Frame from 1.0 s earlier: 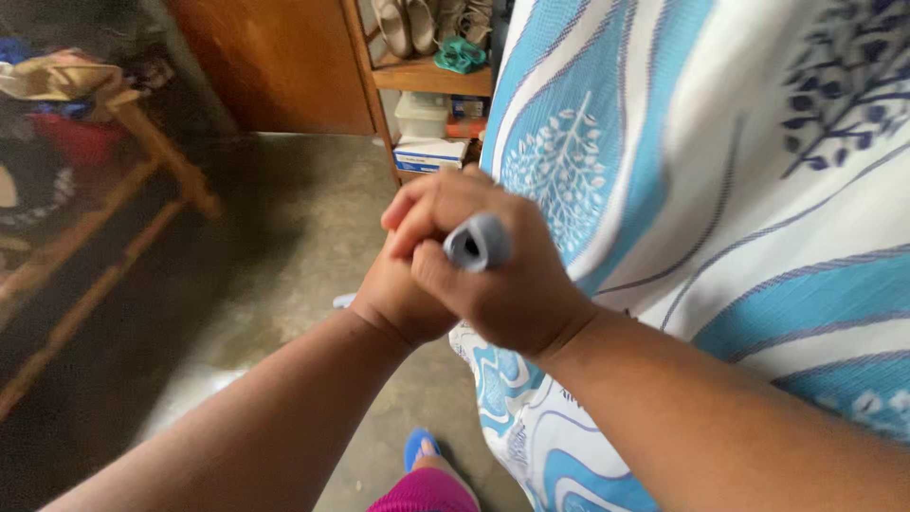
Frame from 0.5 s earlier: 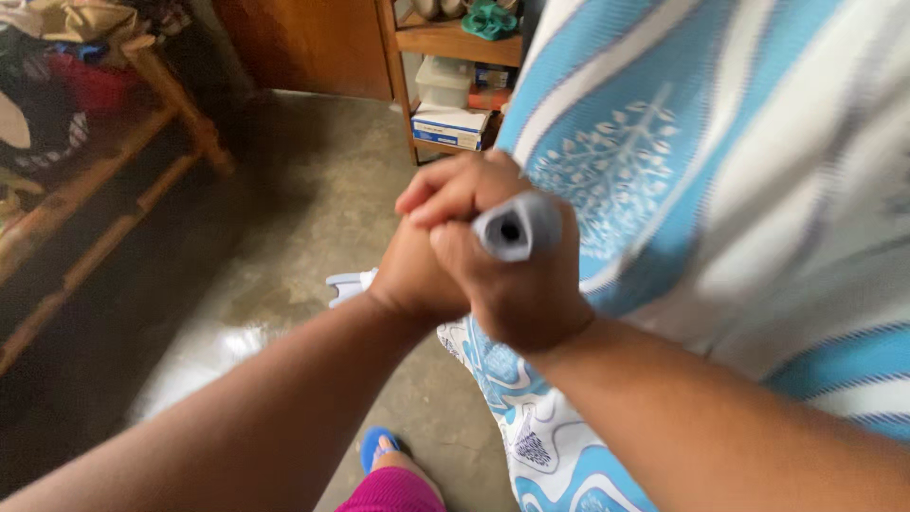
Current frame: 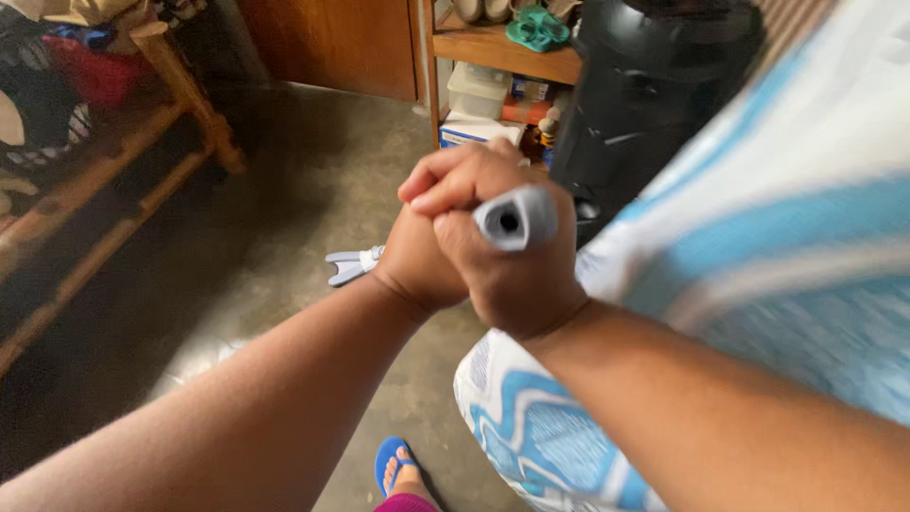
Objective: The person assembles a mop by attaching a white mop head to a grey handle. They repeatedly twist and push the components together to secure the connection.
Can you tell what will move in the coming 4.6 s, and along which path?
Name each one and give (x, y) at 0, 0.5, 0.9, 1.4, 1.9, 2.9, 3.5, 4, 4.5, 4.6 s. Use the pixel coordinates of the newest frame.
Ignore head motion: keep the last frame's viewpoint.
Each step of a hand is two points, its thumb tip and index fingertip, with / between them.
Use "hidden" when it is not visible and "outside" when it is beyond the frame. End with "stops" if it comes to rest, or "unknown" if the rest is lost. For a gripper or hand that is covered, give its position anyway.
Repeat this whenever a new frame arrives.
grey-handled mop: (512, 220) (322, 106) (325, 38) (340, 21) (307, 5) (349, 29) (339, 34) (267, 18) (267, 13) (280, 12)
left hand: (531, 242)/(527, 218) (359, 135)/(355, 106) (357, 73)/(355, 47) (356, 41)/(357, 31) (321, 20)/(322, 12) (400, 34)/(398, 31) (364, 54)/(371, 34) (272, 45)/(264, 28) (281, 35)/(270, 16) (291, 30)/(281, 10)
right hand: (447, 216)/(430, 215) (252, 87)/(241, 83) (270, 28)/(265, 27) (304, 5)/(300, 0) outside (386, 11)/(386, 29) (366, 39)/(364, 42) (284, 25)/(294, 32) (282, 16)/(279, 26) (291, 13)/(290, 23)

